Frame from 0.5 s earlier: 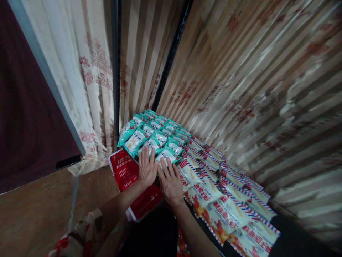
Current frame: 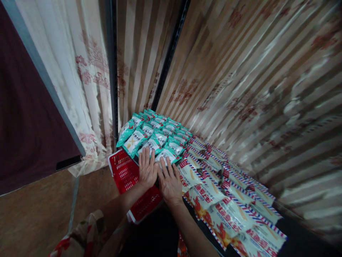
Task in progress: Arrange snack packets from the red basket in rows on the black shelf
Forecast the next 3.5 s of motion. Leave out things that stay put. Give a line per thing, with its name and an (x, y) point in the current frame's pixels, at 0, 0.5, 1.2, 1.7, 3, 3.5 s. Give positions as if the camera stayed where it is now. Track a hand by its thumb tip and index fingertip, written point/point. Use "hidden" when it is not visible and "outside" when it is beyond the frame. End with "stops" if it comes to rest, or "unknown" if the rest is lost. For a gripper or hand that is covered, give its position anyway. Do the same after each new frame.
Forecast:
left hand: (156, 163)/(154, 151) (155, 163)/(154, 151) (155, 171)/(152, 157) (172, 193)/(169, 176) (198, 219)/(195, 198) (204, 229)/(203, 207)
right hand: (159, 176)/(156, 164) (160, 176)/(156, 164) (163, 186)/(158, 171) (177, 203)/(175, 187) (212, 234)/(213, 214) (218, 241)/(223, 223)

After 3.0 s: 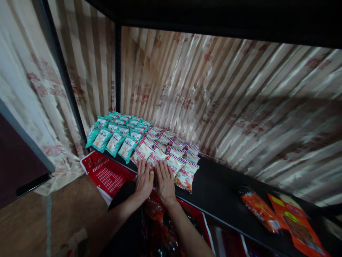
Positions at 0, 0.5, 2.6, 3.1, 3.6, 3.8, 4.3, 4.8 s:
orange and black snack packet: hidden hidden (169, 251) (165, 251) (169, 256) (172, 253) outside outside
right hand: (160, 178)/(157, 165) (163, 180)/(162, 167) (170, 247)/(171, 240) unknown

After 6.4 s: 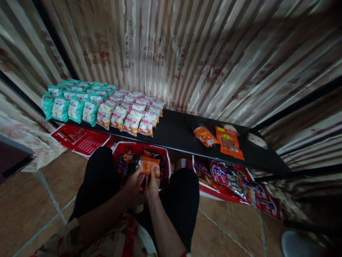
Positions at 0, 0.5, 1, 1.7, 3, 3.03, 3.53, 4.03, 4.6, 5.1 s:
orange and black snack packet: (146, 166) (145, 164) (141, 162) (135, 164) (135, 173) (135, 173) (136, 172) stops
right hand: (153, 167)/(152, 168) (152, 167)/(151, 168) (153, 167)/(152, 166) (151, 165)/(145, 167) (142, 167)/(138, 166) (142, 168)/(138, 166) (143, 168)/(138, 166) (142, 167)/(138, 166) stops

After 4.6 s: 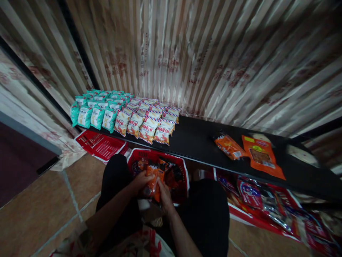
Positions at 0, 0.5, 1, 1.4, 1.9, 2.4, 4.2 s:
orange and black snack packet: (153, 181) (155, 183) (152, 184) (151, 182) (153, 181) (155, 181) (150, 171)
left hand: (156, 176)/(156, 175) (156, 173)/(157, 174) (154, 173)/(156, 174) (151, 170)/(153, 172) (148, 169)/(149, 170) (149, 170)/(148, 165) (152, 170)/(151, 170)

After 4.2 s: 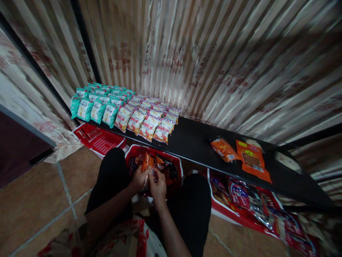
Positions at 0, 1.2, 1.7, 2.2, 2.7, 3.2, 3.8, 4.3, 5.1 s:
orange and black snack packet: (148, 167) (157, 178) (160, 183) (164, 178) (168, 172) (178, 166) (182, 158) (186, 150) (187, 142)
left hand: (150, 167)/(149, 167) (155, 183)/(153, 182) (159, 188)/(156, 189) (161, 178)/(159, 180) (170, 163)/(167, 163) (180, 155)/(176, 156) (182, 145)/(179, 150) (185, 149)/(183, 149) (186, 143)/(182, 141)
right hand: (151, 173)/(153, 169) (158, 182)/(158, 181) (161, 187)/(162, 188) unknown

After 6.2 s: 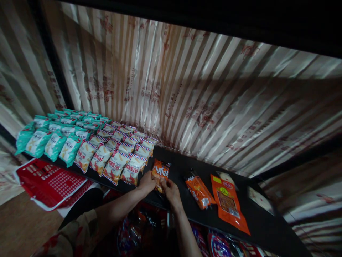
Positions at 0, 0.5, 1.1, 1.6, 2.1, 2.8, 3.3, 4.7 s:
orange and black snack packet: (160, 175) (162, 170) (164, 163) (165, 158) (165, 152) (163, 149) (163, 147) (161, 150)
left hand: (156, 179)/(156, 175) (157, 174)/(156, 171) (159, 168)/(156, 162) (160, 165)/(159, 158) (161, 166)/(161, 156) (161, 164)/(160, 153) (160, 163)/(159, 154) (161, 169)/(160, 163)
right hand: (162, 180)/(161, 181) (163, 175)/(163, 177) (165, 168)/(165, 170) (166, 163)/(167, 164) (167, 157)/(166, 158) (165, 152)/(165, 154) (165, 153)/(169, 151) (165, 162)/(167, 159)

